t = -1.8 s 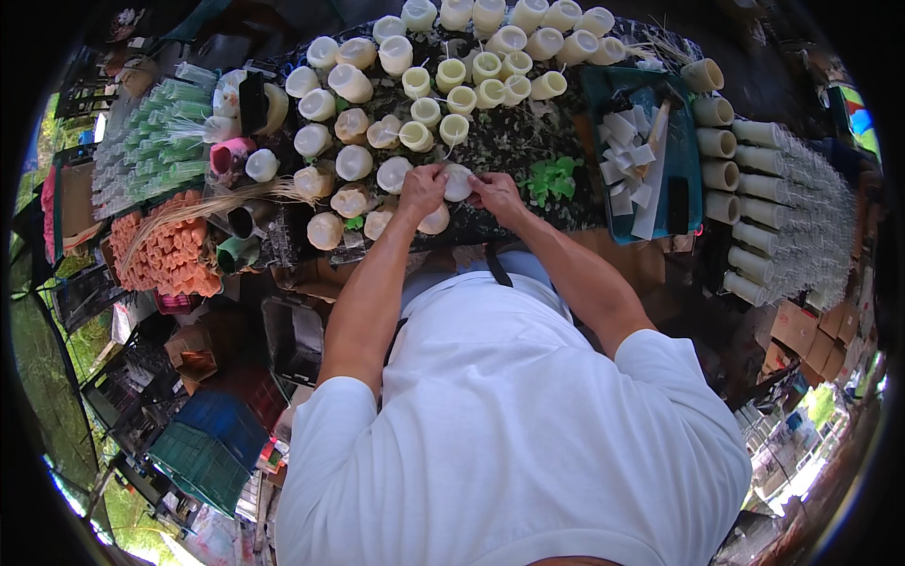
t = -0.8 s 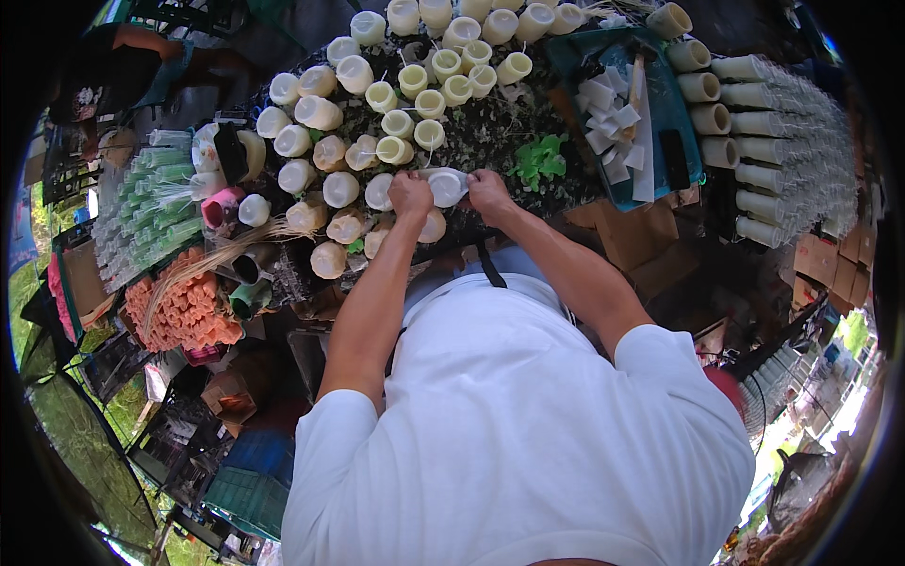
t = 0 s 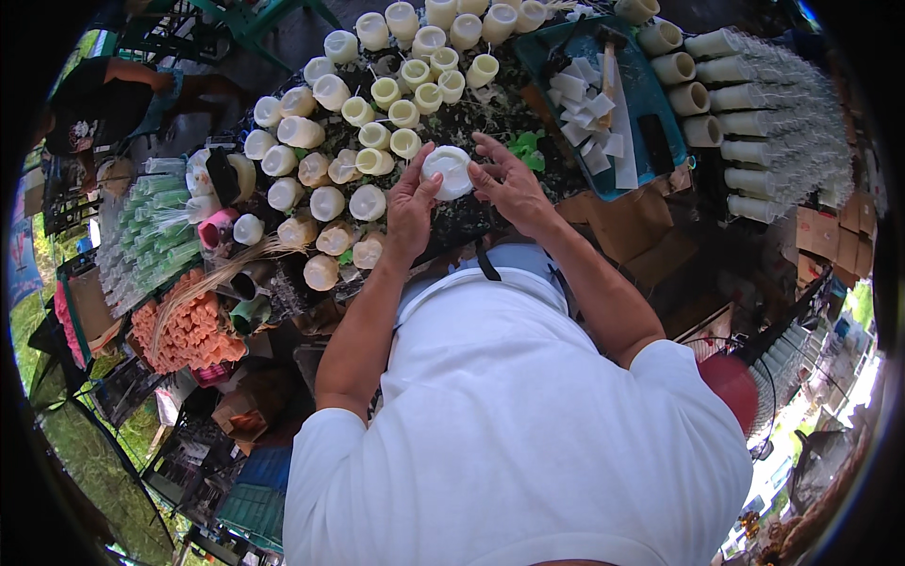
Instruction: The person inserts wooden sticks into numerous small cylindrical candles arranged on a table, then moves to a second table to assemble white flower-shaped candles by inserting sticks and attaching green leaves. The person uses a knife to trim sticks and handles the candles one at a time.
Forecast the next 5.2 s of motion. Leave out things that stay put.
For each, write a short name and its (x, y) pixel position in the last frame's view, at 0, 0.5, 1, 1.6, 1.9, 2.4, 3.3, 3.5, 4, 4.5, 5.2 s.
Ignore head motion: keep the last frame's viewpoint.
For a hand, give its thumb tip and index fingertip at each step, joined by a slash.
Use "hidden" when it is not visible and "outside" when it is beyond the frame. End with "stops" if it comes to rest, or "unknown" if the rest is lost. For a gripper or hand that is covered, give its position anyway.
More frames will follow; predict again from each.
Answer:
translucent white silicone mold: (447, 173) (451, 177) (448, 180) (461, 185) (461, 179) (444, 173) (439, 195) (434, 193) (413, 159) (412, 176) (416, 168)
white sculpted candle: (447, 173) hidden hidden hidden (464, 202) (454, 194) (469, 209) (465, 210) (461, 201) (457, 191) (461, 174)
left hand: (432, 171)/(434, 146) (425, 166)/(430, 154) (443, 181)/(431, 163) (424, 174)/(435, 170) (422, 171)/(435, 173) (410, 167)/(426, 166) (445, 208)/(445, 162) (446, 206)/(446, 167) (416, 154)/(418, 133) (404, 175)/(409, 151) (412, 167)/(416, 144)
right hand: (471, 165)/(475, 146) (457, 171)/(461, 152) (467, 165)/(456, 155) (491, 168)/(477, 171) (495, 169)/(480, 172) (490, 165)/(467, 168) (461, 200)/(461, 183) (467, 206)/(460, 189) (470, 195)/(459, 181) (443, 206)/(461, 168) (450, 204)/(472, 165)

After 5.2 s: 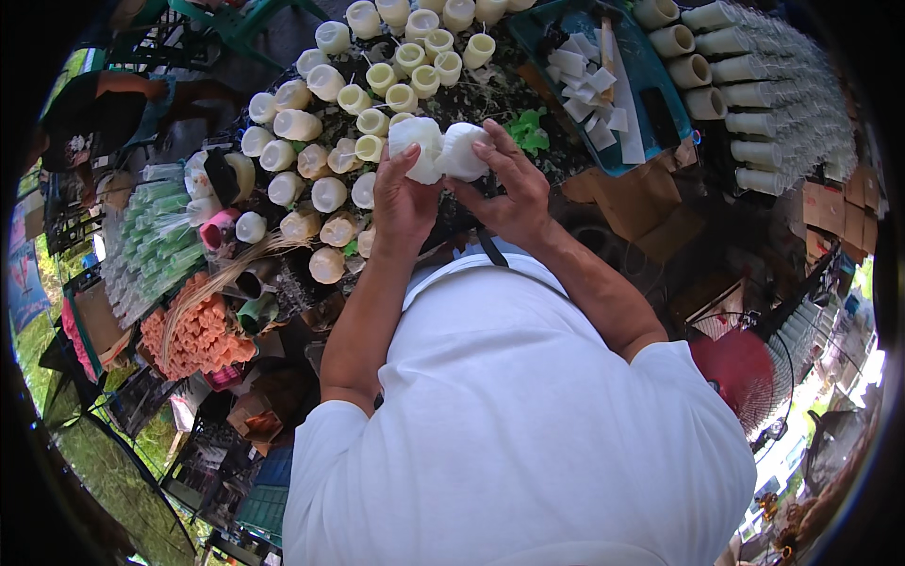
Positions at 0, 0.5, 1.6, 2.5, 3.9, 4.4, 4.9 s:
translucent white silicone mold: (417, 149) (415, 149) (410, 155) (339, 193) (428, 150) (446, 164) (364, 183)
white sculpted candle: (464, 151) (476, 137) (484, 139) (476, 149) hidden hidden (476, 151)
short white wick: hidden hidden (449, 149) (383, 184) (487, 177) (480, 176) (474, 175)
left hand: (412, 147)/(415, 125) (399, 143)/(410, 124) (422, 153)/(391, 134) (335, 192)/(329, 169) (407, 160)/(408, 148) (464, 176)/(434, 151) (357, 178)/(349, 176)
right hand: (454, 184)/(475, 142) (466, 160)/(491, 125) (495, 141)/(496, 133) (457, 144)/(475, 123) (471, 168)/(461, 172) (496, 188)/(482, 191) (481, 159)/(470, 163)

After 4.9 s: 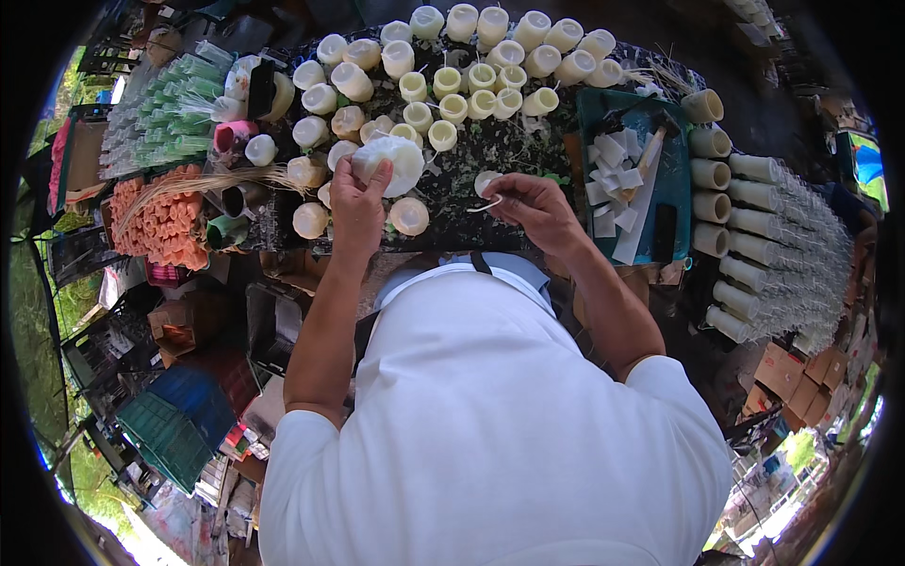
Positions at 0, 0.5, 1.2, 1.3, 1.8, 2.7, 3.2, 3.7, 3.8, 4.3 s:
translucent white silicone mold: (389, 164) (435, 197) (442, 223) (457, 224) (458, 226) (437, 185) (435, 174) stops
short white wick: (485, 207) (487, 185) hidden hidden hidden hidden hidden hidden hidden hidden
thin wooden stick: hidden hidden hidden hidden hidden hidden (516, 136) (531, 172) (536, 172) (539, 133)
left hand: (386, 157)/(379, 151) (412, 186)/(419, 175) (426, 231)/(430, 206) (437, 240)/(443, 211) (444, 228)/(439, 217) (432, 186)/(430, 171) (459, 197)/(454, 175) (504, 171)/(502, 171) (507, 170)/(505, 170) (511, 146)/(505, 147)
right hand: (498, 197)/(487, 196) (494, 181)/(490, 171) (492, 208)/(483, 195) (478, 225)/(459, 213) (471, 238)/(474, 216) (532, 139)/(536, 137) (527, 152)/(531, 148) (552, 180)/(549, 173) (559, 177)/(556, 169) (581, 144)/(572, 148)

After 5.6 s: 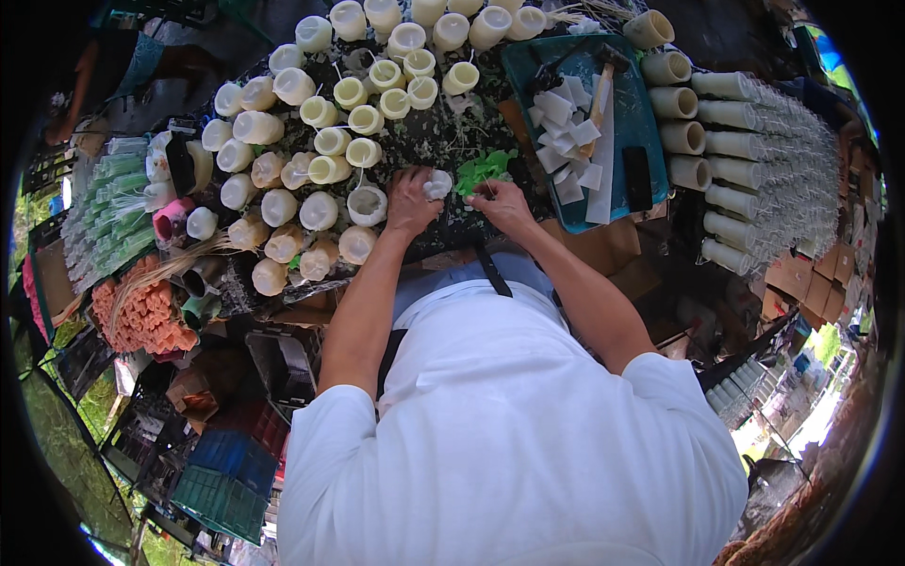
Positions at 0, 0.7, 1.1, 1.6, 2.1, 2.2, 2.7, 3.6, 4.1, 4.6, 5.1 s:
white sculpted candle: (437, 184) (436, 167) (354, 140) (328, 236) (341, 260) (344, 258) (358, 269) (359, 276) (370, 280) (376, 272) (390, 257)
thin wooden stick: (488, 190) (487, 173) (470, 212) (424, 225) (416, 228) (416, 228) (419, 233) (423, 242) (478, 231) (474, 224) hidden
left hand: (441, 202)/(430, 170) (442, 190)/(419, 148) (344, 172)/(328, 111) (360, 277)/(284, 175) (385, 298)/(295, 195) (386, 298)/(298, 196) (395, 307)/(309, 210) (399, 308)/(317, 215) (417, 302)/(341, 224) (425, 294)/(355, 224) (439, 285)/(368, 209)
right hand: (469, 201)/(478, 194) (464, 180)/(460, 174) (488, 238)/(470, 209) (471, 234)/(464, 226) (462, 240)/(453, 234) (461, 242)/(453, 236) (450, 248)/(440, 237) (444, 250)/(449, 235) (465, 247)/(468, 223) (470, 232)/(471, 216) (481, 213)/(486, 197)

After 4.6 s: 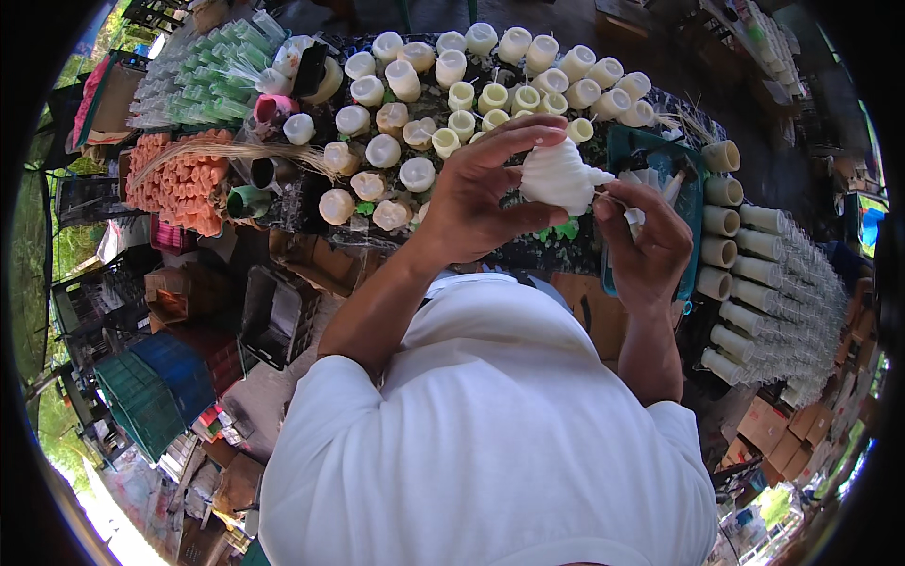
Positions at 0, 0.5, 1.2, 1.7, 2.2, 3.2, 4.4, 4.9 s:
white sculpted candle: (561, 175) (569, 175) (571, 172) (575, 158) (573, 167) (520, 150) (496, 177) (529, 192)
thin wooden stick: (605, 197) hidden hidden hidden hidden (578, 173) hidden hidden
left hand: (560, 223)/(569, 139) (573, 221)/(576, 138) (580, 214)/(580, 129) (584, 199)/(562, 107) (568, 199)/(564, 118) (502, 171)/(527, 126) (482, 190)/(504, 159) (529, 201)/(520, 173)
right hand: (599, 202)/(607, 190) (604, 198)/(615, 187) (610, 195)/(614, 182) (617, 187)/(635, 156) (568, 220)/(578, 208) (590, 183)/(603, 172) (618, 251)/(618, 250) (696, 146)/(692, 151)

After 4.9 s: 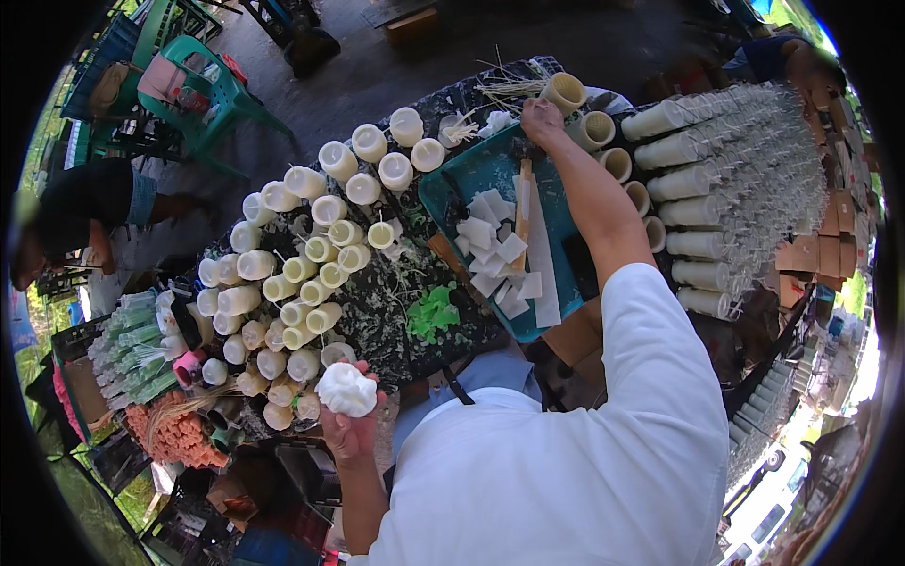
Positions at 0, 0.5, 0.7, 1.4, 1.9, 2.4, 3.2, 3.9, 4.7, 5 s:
white sculpted candle: (346, 389) (355, 372) (359, 348) (340, 379) (360, 383) (358, 391) (334, 410) (331, 405) (454, 348) (507, 308)
long thin wooden stick: hidden hidden (521, 104) (441, 358) (443, 349) (414, 345) (374, 423) (407, 324) hidden hidden
left hand: (338, 420)/(339, 361) (353, 401)/(346, 346) (353, 378)/(353, 324) (323, 407)/(338, 344) (328, 376)/(375, 367) (318, 383)/(373, 374) (298, 425)/(343, 381) (331, 425)/(323, 383) (465, 383)/(433, 306) (515, 345)/(488, 267)
right hand: (527, 105)/(529, 110) (523, 98)/(521, 99) (523, 115)/(517, 113) (435, 370)/(422, 358) (424, 365)/(422, 360) (413, 358)/(406, 355) (392, 424)/(379, 418) (417, 325)/(414, 325) (618, 208)/(641, 192) (595, 198)/(598, 189)

